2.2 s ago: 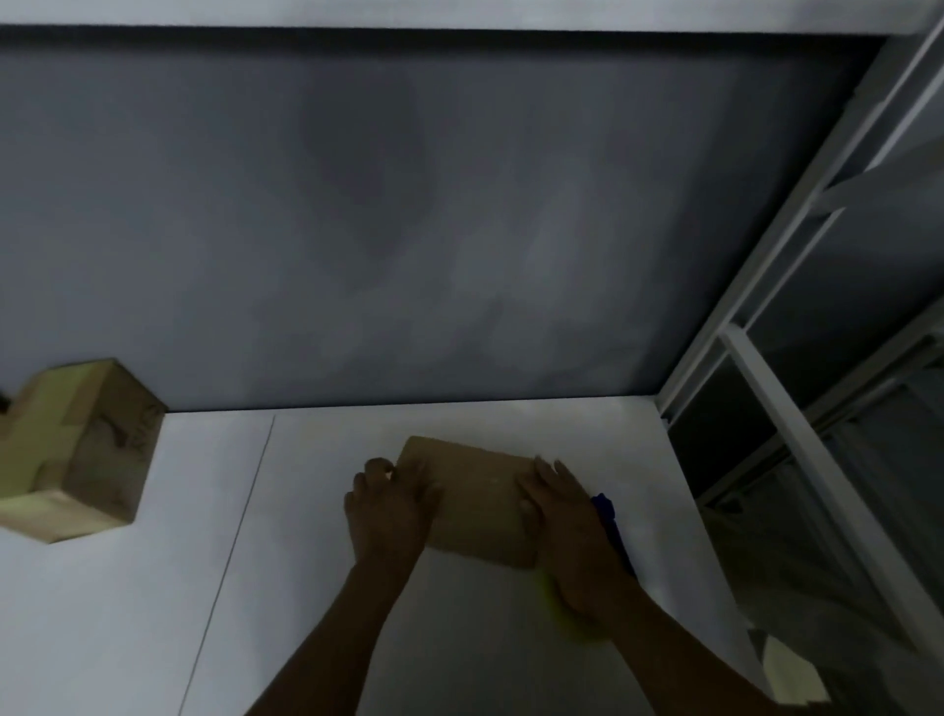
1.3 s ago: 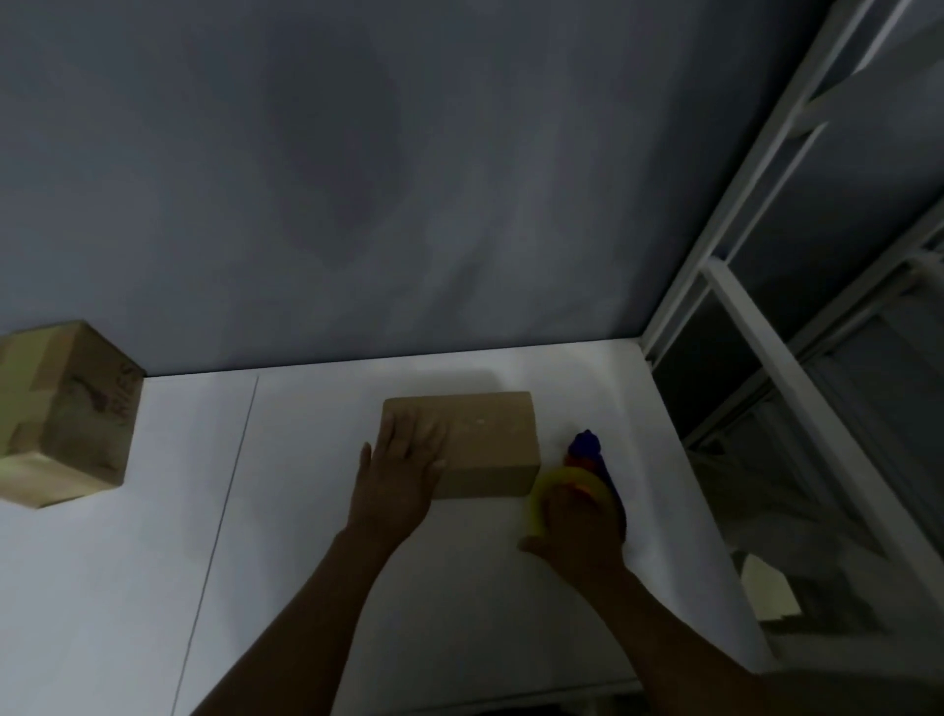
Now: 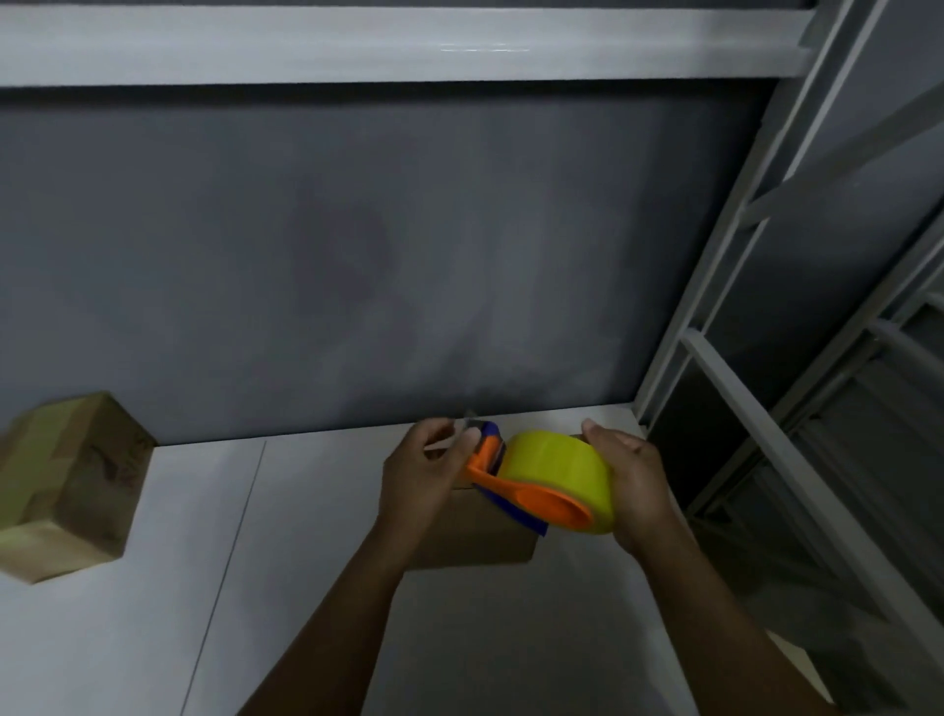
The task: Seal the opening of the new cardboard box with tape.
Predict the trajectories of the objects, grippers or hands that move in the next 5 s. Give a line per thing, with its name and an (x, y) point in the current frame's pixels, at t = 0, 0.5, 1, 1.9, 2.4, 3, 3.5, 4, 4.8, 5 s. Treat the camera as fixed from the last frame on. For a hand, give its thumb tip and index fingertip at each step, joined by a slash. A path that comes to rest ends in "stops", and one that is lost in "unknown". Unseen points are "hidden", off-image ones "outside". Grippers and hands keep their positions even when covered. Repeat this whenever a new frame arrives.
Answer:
blue and orange tape dispenser with yellow tape roll: (543, 481) (505, 483) (484, 484) (525, 471) (521, 475) (543, 463) (545, 480) (498, 451) (490, 461) (492, 466)
left hand: (467, 430)/(462, 425) (423, 438)/(421, 459) (402, 446)/(399, 465) (405, 418)/(413, 426) (386, 432)/(439, 442) (428, 488)/(406, 404) (440, 454)/(443, 445) (409, 418)/(414, 436) (398, 437)/(401, 439) (406, 446)/(405, 445)
right hand: (582, 422)/(569, 441) (546, 412)/(530, 436) (485, 508)/(502, 447) (550, 441)/(555, 446) (547, 446)/(547, 432) (559, 435)/(566, 431) (570, 440)/(554, 449) (561, 432)/(536, 421) (503, 480)/(522, 436) (505, 487)/(523, 439)

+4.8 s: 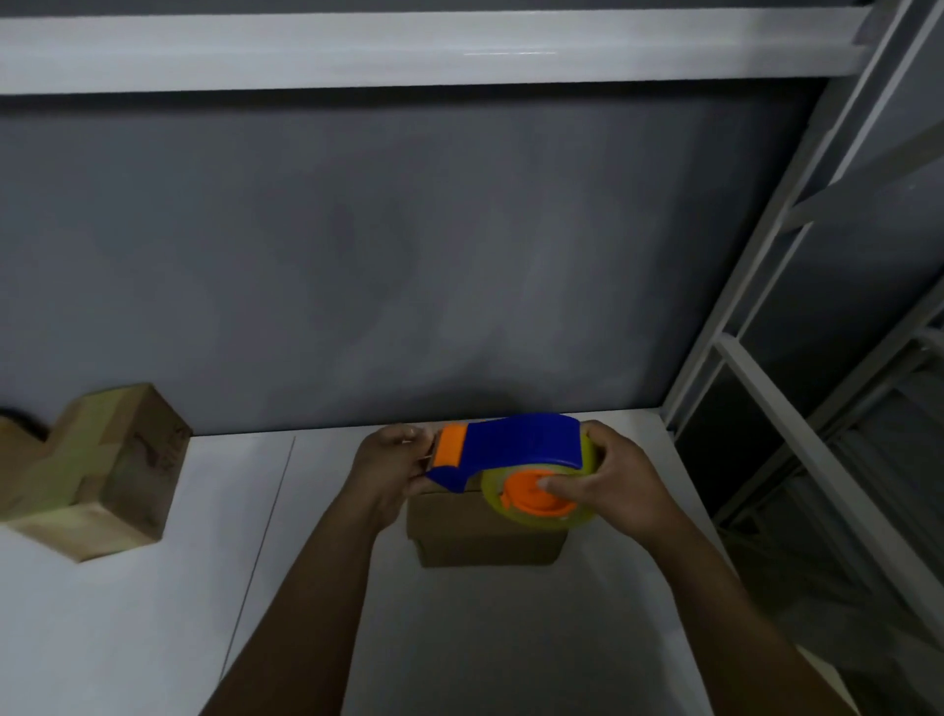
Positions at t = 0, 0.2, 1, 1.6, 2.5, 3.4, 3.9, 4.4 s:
blue and orange tape dispenser with yellow tape roll: (522, 462) (525, 467) (497, 461) (485, 455) (481, 461) (483, 462) (515, 456) (547, 456)
left hand: (429, 435)/(432, 437) (437, 444)/(435, 443) (396, 473)/(393, 481) (396, 491)/(398, 493) (387, 498)/(393, 479) (454, 524)/(433, 458) (452, 517)/(432, 452) (452, 507)/(436, 448)
right hand: (535, 482)/(555, 438) (537, 489)/(555, 441) (515, 481)/(518, 439) (506, 477)/(503, 425) (503, 480)/(498, 426) (509, 484)/(496, 434) (548, 477)/(529, 426) (565, 487)/(558, 424)

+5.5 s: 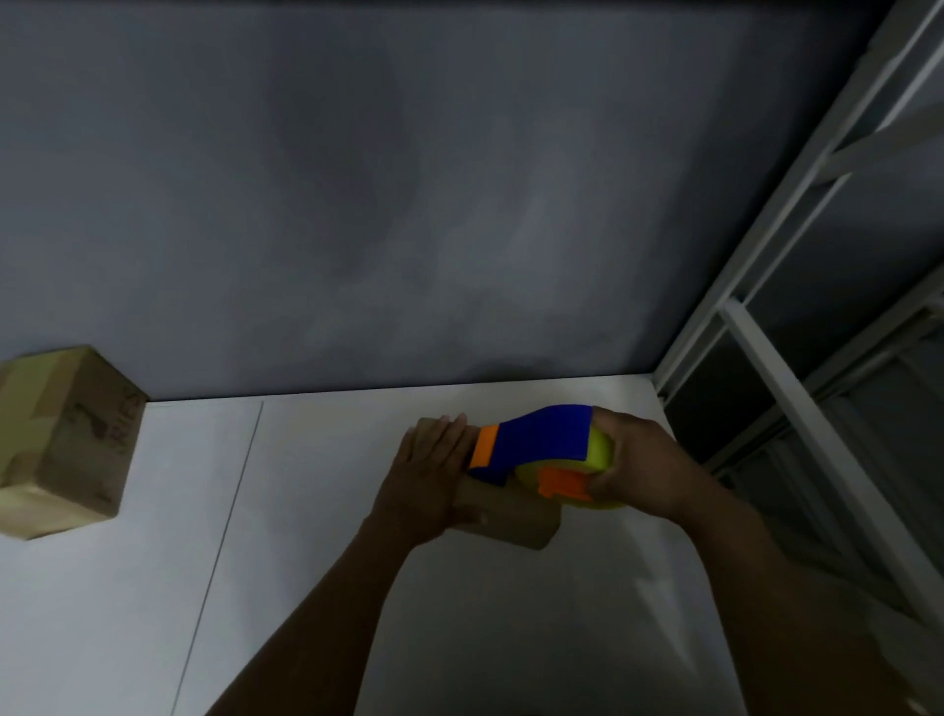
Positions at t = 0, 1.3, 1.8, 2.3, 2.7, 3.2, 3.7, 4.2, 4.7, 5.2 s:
small plain cardboard box: (484, 490) (441, 499) (423, 491) (427, 489) (426, 490) (427, 487) (426, 486) (425, 487) (425, 484) (430, 491)
blue and orange tape dispenser with yellow tape roll: (547, 452) (574, 491) (557, 494) (610, 506) (593, 514) (614, 515) (582, 518) (587, 532) (604, 502) (593, 524)
left hand: (489, 511)/(463, 441) (437, 530)/(422, 458) (483, 502)/(471, 455) (480, 502)/(472, 447) (484, 498)/(482, 447) (496, 507)/(488, 449) (496, 506)/(488, 452) (495, 510)/(492, 452) (497, 506)/(482, 465) (504, 527)/(479, 440)
right hand: (560, 486)/(558, 414) (580, 523)/(577, 466) (571, 533)/(577, 478) (627, 543)/(638, 475) (606, 559)/(603, 480) (629, 547)/(625, 498) (601, 544)/(607, 480) (601, 567)/(589, 504) (602, 517)/(630, 492) (596, 545)/(621, 536)

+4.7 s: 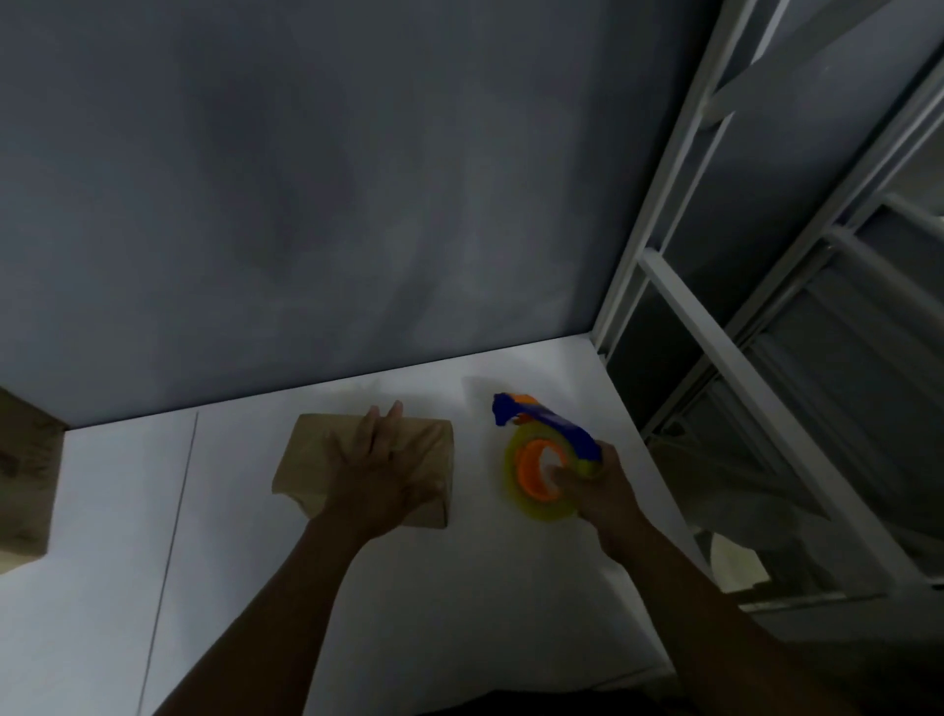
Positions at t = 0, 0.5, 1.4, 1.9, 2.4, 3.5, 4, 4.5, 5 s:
small plain cardboard box: (366, 468) (366, 472) (368, 475) (372, 480) (377, 484) (387, 466) (407, 449) stops
blue and orange tape dispenser with yellow tape roll: (544, 458) (542, 482) (548, 482) (548, 482) (548, 482) (548, 482) (548, 480) (547, 458) (486, 448)
left hand: (443, 478)/(428, 442) (448, 496)/(419, 417) (418, 482)/(401, 421) (386, 469)/(352, 442) (323, 454)/(306, 425) (387, 512)/(372, 458) (409, 487)/(381, 437) (418, 482)/(392, 455) (431, 411)/(422, 406)
right hand: (546, 472)/(572, 445) (547, 501)/(572, 489) (414, 494)/(442, 444) (397, 452)/(406, 415) (439, 455)/(431, 412) (408, 480)/(404, 433) (513, 526)/(542, 477) (540, 492)/(542, 474) (513, 469)/(503, 433)

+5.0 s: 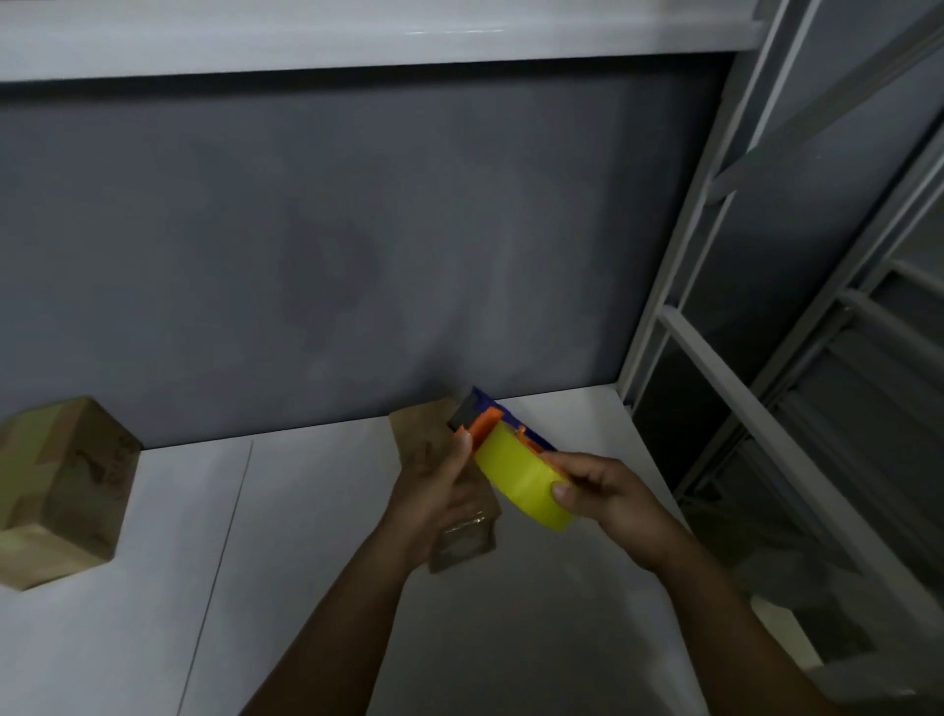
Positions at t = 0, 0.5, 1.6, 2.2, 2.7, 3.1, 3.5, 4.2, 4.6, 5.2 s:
blue and orange tape dispenser with yellow tape roll: (516, 464) (498, 449) (498, 477) (538, 473) (527, 476) (528, 480) (527, 483) (509, 491) (500, 501) (504, 499)
left hand: (470, 429)/(459, 433) (484, 456)/(470, 419) (405, 447)/(412, 459) (397, 477)/(404, 496) (409, 506)/(412, 526) (414, 513)/(415, 534) (411, 517)/(415, 526) (414, 520)/(399, 492) (425, 484)/(413, 458) (421, 478)/(413, 448)
right hand: (540, 485)/(531, 455) (552, 421)/(566, 399) (519, 515)/(523, 439) (564, 502)/(561, 443) (550, 504)/(542, 453) (551, 498)/(542, 460) (558, 502)/(544, 464) (534, 517)/(528, 469) (514, 529)/(514, 465) (530, 535)/(513, 458)

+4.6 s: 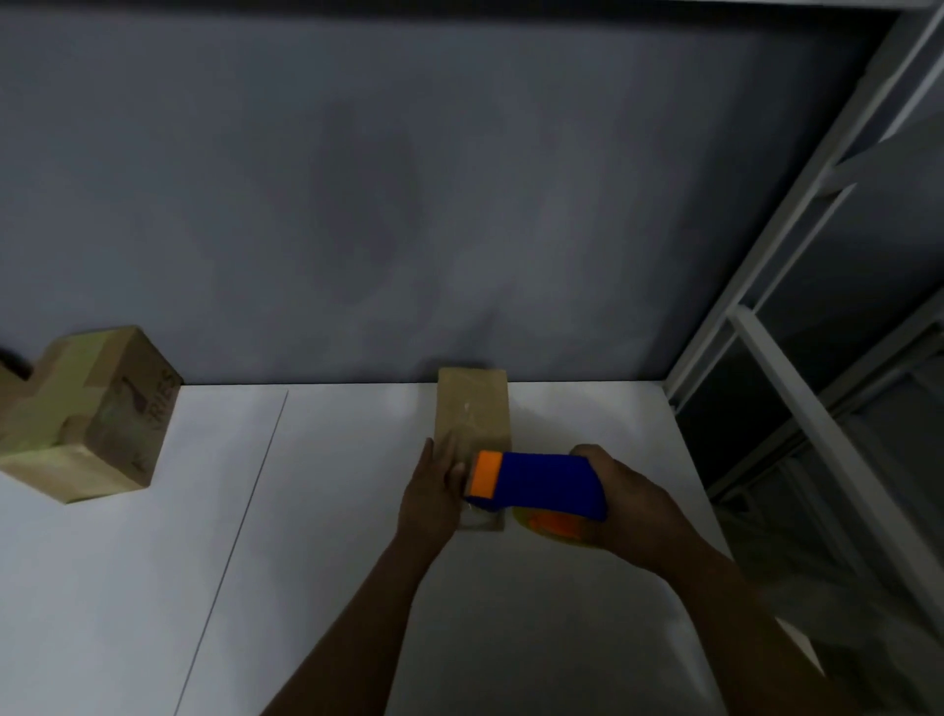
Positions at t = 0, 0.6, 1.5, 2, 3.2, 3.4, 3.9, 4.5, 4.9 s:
blue and orange tape dispenser with yellow tape roll: (543, 492) (546, 491) (572, 506) (555, 507) (573, 504) (574, 506) (580, 512) (536, 507) (572, 536)
left hand: (460, 460)/(449, 431) (457, 453)/(450, 422) (466, 452)/(454, 425) (476, 456)/(459, 418) (481, 458)/(462, 414) (481, 459)/(462, 417) (484, 459)/(463, 416) (482, 458)/(464, 413) (484, 457)/(464, 425)
right hand: (552, 522)/(559, 456) (567, 530)/(559, 449) (588, 523)/(582, 460) (556, 529)/(567, 463) (578, 535)/(577, 466) (580, 537)/(579, 468) (585, 537)/(582, 472) (529, 529)/(542, 469) (574, 557)/(581, 505)

